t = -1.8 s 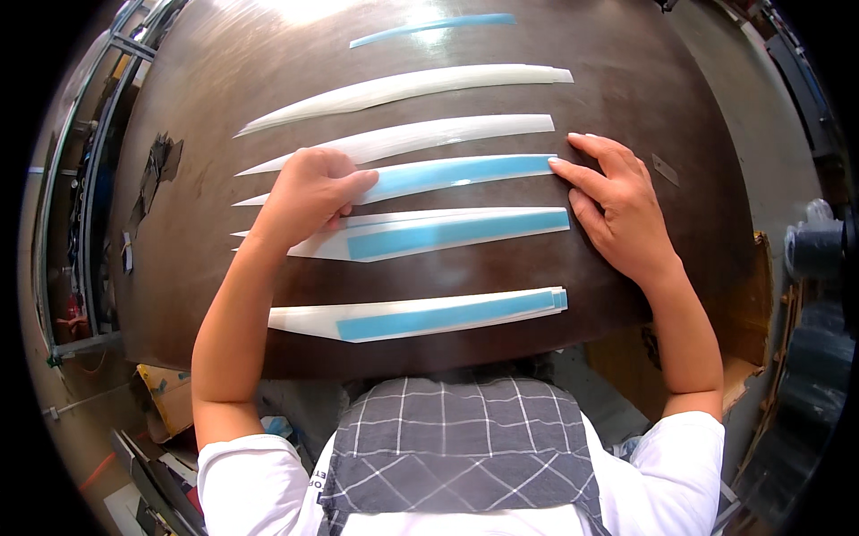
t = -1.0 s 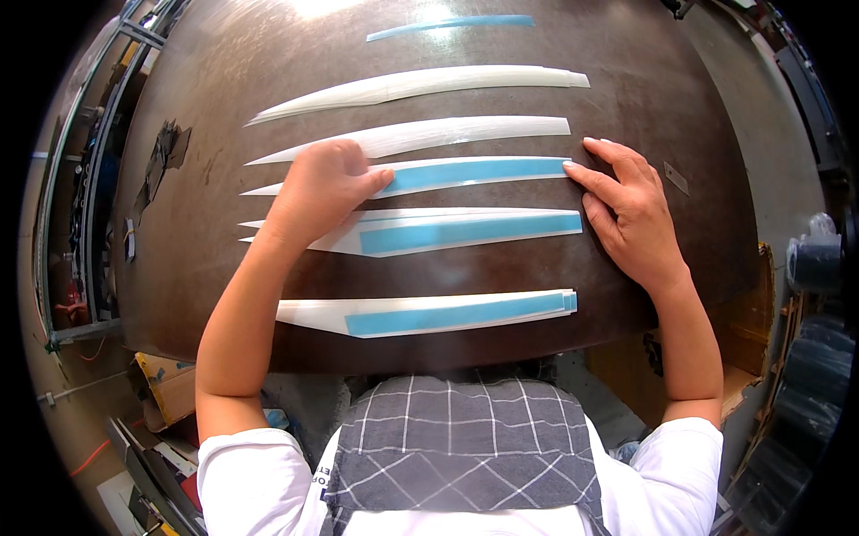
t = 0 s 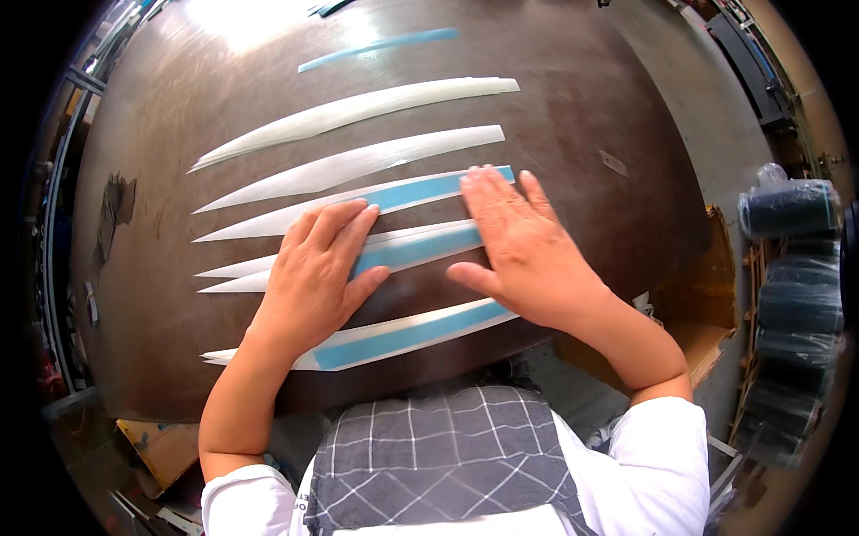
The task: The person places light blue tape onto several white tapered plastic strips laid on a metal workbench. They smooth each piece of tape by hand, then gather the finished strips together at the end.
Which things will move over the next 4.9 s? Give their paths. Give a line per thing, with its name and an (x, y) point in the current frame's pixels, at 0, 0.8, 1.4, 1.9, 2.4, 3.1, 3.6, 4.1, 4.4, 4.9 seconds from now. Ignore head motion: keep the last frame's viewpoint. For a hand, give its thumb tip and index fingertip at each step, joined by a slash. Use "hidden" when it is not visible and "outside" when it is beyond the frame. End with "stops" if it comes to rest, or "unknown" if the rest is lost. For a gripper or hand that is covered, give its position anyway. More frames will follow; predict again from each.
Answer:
light blue tape strip: (378, 44) (378, 44) (405, 32) (395, 33) (369, 120) (447, 194) (384, 266) (376, 221) (397, 201) (396, 191)
left hand: (377, 271)/(369, 209) (325, 149)/(329, 120) (441, 104)/(440, 101) (404, 99)/(420, 98) (370, 77)/(372, 34) (445, 89)/(447, 121) (462, 183)/(457, 197) (454, 147)/(449, 169) (470, 135)/(462, 156) (470, 136)/(461, 156)
right hand: (455, 266)/(466, 181) (462, 50)/(462, 40) (458, 54)/(463, 45) (436, 48)/(444, 40) (488, 152)/(485, 150) (469, 202)/(471, 195) (514, 159)/(487, 189) (524, 147)/(505, 132) (548, 140)/(527, 129) (549, 146)/(531, 142)

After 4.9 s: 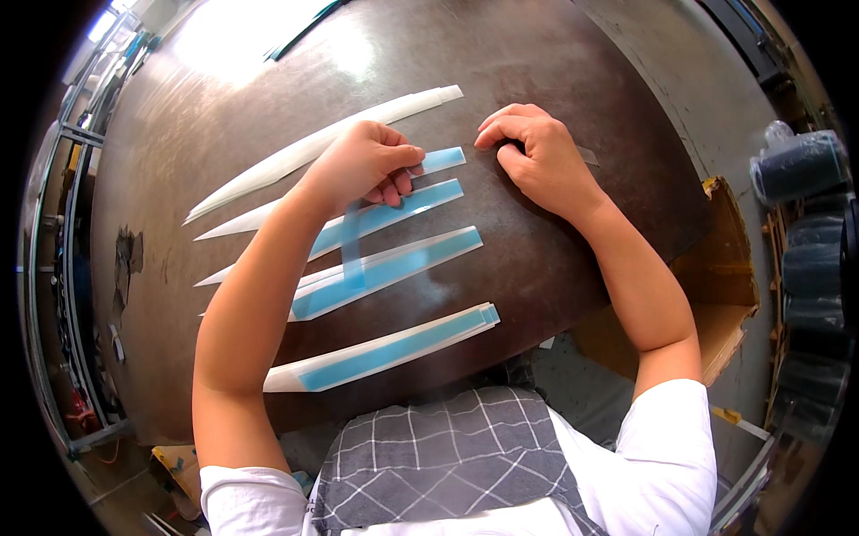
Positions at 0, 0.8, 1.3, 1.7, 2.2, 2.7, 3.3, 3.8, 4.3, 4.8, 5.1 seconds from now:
light blue tape strip: (353, 218) (350, 221) (340, 225) (367, 179) (363, 183) (363, 182) (371, 174) (371, 174) (371, 174) (371, 174) hidden
white tapered plastic strip: (344, 230) (344, 230) (344, 230) (344, 230) (344, 230) (344, 230) (344, 230) (344, 230) (344, 230) (311, 246) (321, 208)
left hand: (423, 150)/(417, 171) (424, 151)/(417, 172) (410, 158)/(394, 175) (306, 195)/(295, 212) (300, 201)/(287, 218) (286, 203)/(273, 202) (328, 233)/(323, 195) (330, 236)/(309, 203) (272, 253)/(269, 219) (265, 243)/(266, 218) (272, 221)/(274, 193)
right hand: (503, 144)/(486, 144) (492, 154)/(469, 151) (487, 158)/(460, 155) (488, 157)/(463, 156) (488, 160)/(462, 155) (489, 160)/(461, 155) (361, 247)/(346, 196) (446, 205)/(457, 149) (451, 186)/(449, 147) (464, 183)/(464, 167) (471, 150)/(466, 129)

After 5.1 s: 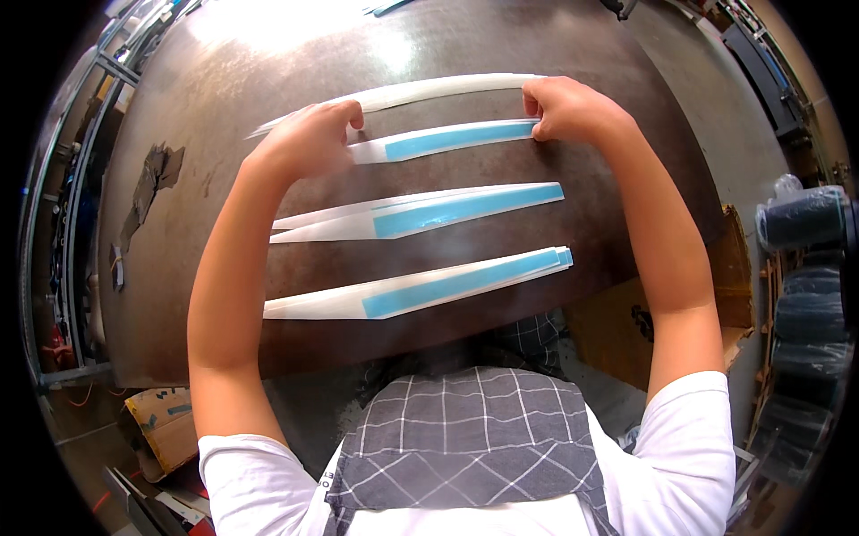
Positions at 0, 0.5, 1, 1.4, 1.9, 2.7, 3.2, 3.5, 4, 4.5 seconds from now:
white tapered plastic strip: (423, 142) (420, 144) (405, 223) (401, 214) (385, 253) (399, 268) (409, 266) (410, 262) (413, 252) (406, 249)
white tapered plastic strip: (419, 131) (410, 163) (401, 195) hidden hidden hidden hidden hidden hidden hidden
stack of white tapered strips with blue tape: (420, 289) (420, 289) (420, 289) (420, 289) (420, 289) (403, 282) (413, 279) (414, 275) (416, 264) (410, 262)
left hand: (341, 159)/(348, 135) (340, 159)/(343, 144) (323, 237)/(322, 215) (320, 228)/(321, 204) (299, 276)/(314, 245) (312, 294)/(330, 248) (317, 296)/(335, 254) (317, 288)/(331, 245) (316, 280)/(329, 253) (322, 277)/(333, 252)
right hand: (542, 136)/(539, 118) (543, 135)/(544, 125) (542, 204)/(539, 193) (536, 191)/(533, 174) (543, 232)/(529, 210) (548, 241)/(519, 216) (553, 239)/(531, 212) (555, 235)/(541, 198) (596, 223)/(573, 193) (587, 219)/(565, 196)

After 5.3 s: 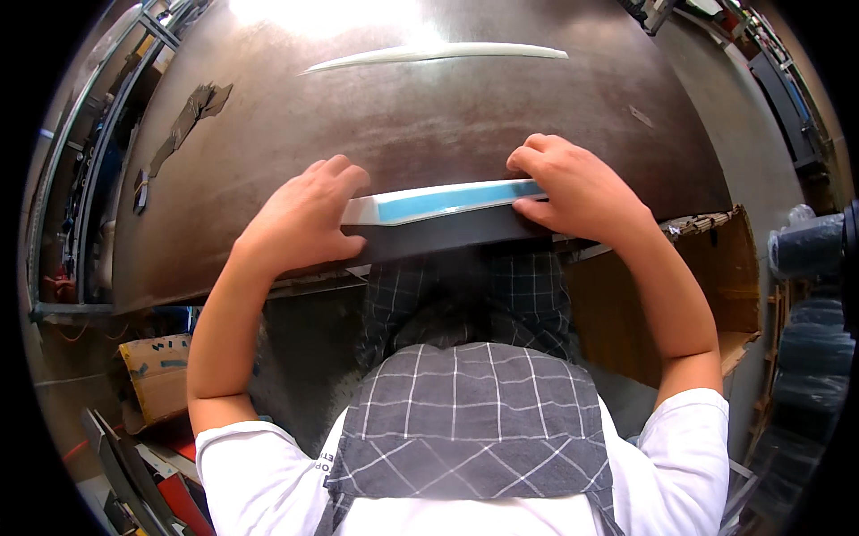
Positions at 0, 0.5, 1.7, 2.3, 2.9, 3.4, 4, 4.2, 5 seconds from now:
left hand: (351, 239)/(358, 188) (346, 227)/(323, 181) (236, 303)/(233, 301) (444, 513)/(451, 511) (358, 528)/(363, 525) (278, 520)/(282, 522) (175, 392)/(178, 390) (177, 394)/(180, 393) (136, 238)/(139, 239)
right hand: (528, 201)/(524, 175) (480, 107)/(484, 85) (261, 239)/(234, 217) (262, 240)/(255, 219) (247, 352)/(253, 327) (238, 434)/(258, 430) (168, 392)/(181, 390) (103, 311)/(109, 309) (126, 179)/(129, 181)

